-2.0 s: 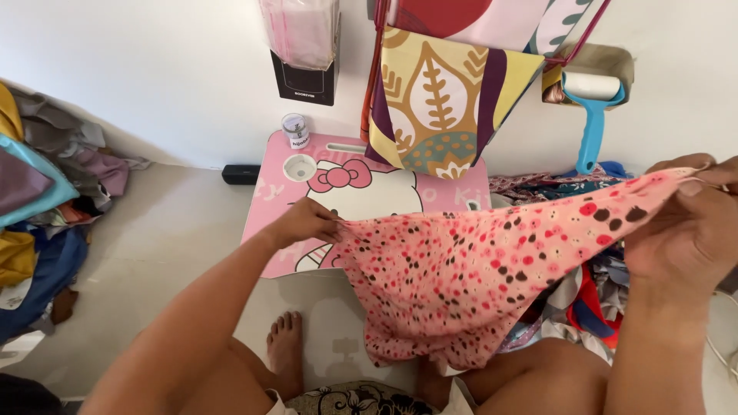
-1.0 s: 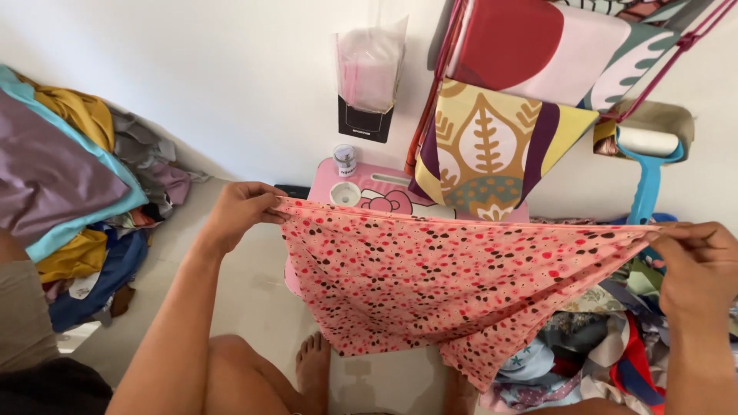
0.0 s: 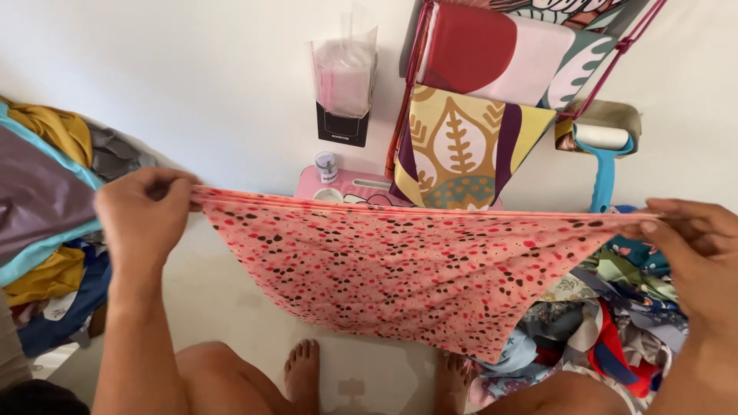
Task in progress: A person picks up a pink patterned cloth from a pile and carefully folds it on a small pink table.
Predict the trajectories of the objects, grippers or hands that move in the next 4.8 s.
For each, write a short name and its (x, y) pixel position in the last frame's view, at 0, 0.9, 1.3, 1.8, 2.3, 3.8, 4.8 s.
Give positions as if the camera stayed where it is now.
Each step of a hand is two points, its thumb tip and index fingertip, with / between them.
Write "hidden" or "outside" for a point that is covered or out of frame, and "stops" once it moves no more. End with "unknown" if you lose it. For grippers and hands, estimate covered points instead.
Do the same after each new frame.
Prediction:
pink patterned cloth: (398, 271) (402, 283) (414, 285) (405, 285) (406, 283) (394, 290) (395, 253)
left hand: (177, 186)/(195, 184) (126, 192)/(160, 190) (177, 228)/(180, 224) (154, 222)/(149, 215) (187, 218)/(189, 209) (96, 198)/(100, 187) (296, 198)/(293, 197)
right hand: (650, 219)/(659, 203) (696, 232)/(697, 225) (737, 240)/(730, 225) (734, 252)/(730, 237) (708, 243)/(692, 230) outside/(729, 259) (509, 228)/(510, 225)

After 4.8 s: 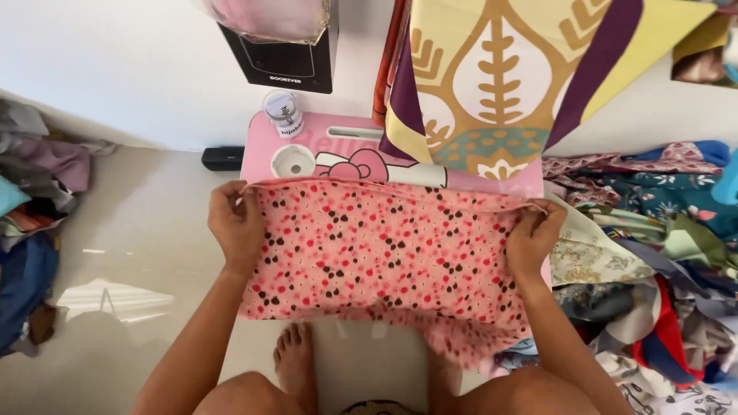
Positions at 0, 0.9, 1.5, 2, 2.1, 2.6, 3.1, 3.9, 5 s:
pink patterned cloth: (386, 254) (383, 255) (381, 256) (380, 264) (379, 263) (383, 277) stops
left hand: (245, 190)/(239, 188) (253, 194)/(249, 192) (245, 198)/(243, 196) (236, 237)/(234, 236) (239, 227)/(237, 226) (223, 259)/(220, 260) (234, 282)/(231, 278) (230, 270)/(230, 265) (235, 301)/(231, 302)
right hand: (535, 206)/(536, 203) (514, 200)/(514, 196) (518, 201)/(516, 197) (528, 251)/(526, 250) (524, 239)/(524, 236) (556, 273)/(553, 276) (529, 290)/(526, 286) (539, 274)/(532, 267) (533, 300)/(525, 304)

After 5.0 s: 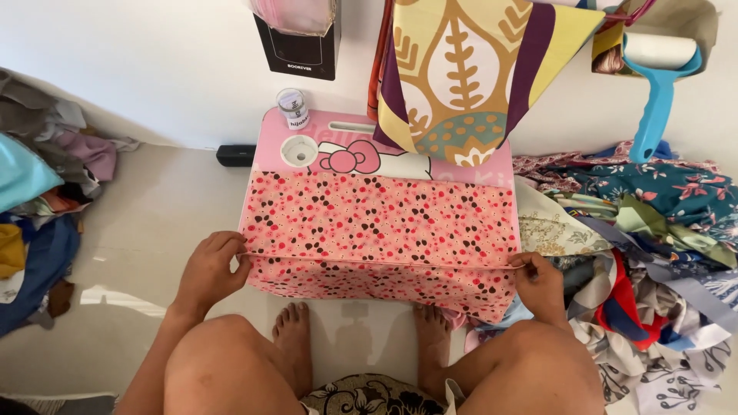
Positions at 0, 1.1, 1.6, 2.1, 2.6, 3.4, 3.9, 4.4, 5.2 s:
pink patterned cloth: (381, 240) (379, 241) (378, 239) (379, 239) (380, 237) (377, 221) (375, 221) (377, 227) (382, 226)
left hand: (245, 256)/(242, 256) (225, 193)/(226, 193) (242, 255)/(242, 252) (239, 261)/(237, 258) (256, 236)/(251, 224) (303, 181)/(285, 155) (319, 193)/(302, 166) (252, 252)/(259, 237) (266, 240)/(261, 228)
right hand: (518, 264)/(511, 267) (546, 210)/(542, 217) (516, 266)/(509, 266) (518, 266)/(509, 266) (527, 259)/(512, 248) (454, 195)/(474, 170) (414, 200)/(425, 169) (500, 271)/(495, 249) (519, 225)/(515, 218)

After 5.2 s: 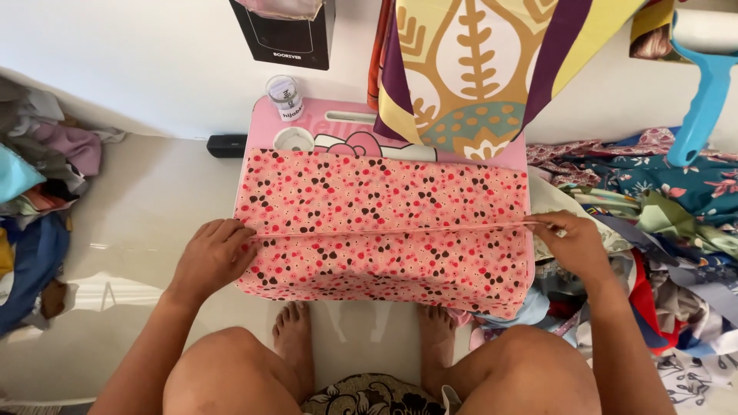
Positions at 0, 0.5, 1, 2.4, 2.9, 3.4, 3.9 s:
left hand: (258, 245)/(252, 233) (210, 154)/(213, 154) (249, 231)/(252, 228) (236, 237)/(239, 233) (300, 197)/(292, 171) (298, 198)/(278, 166) (296, 199)/(275, 165)
right hand: (532, 226)/(527, 218) (569, 160)/(568, 149) (527, 242)/(518, 234) (521, 253)/(513, 247) (473, 203)/(478, 181) (466, 207)/(487, 180) (485, 201)/(507, 175)

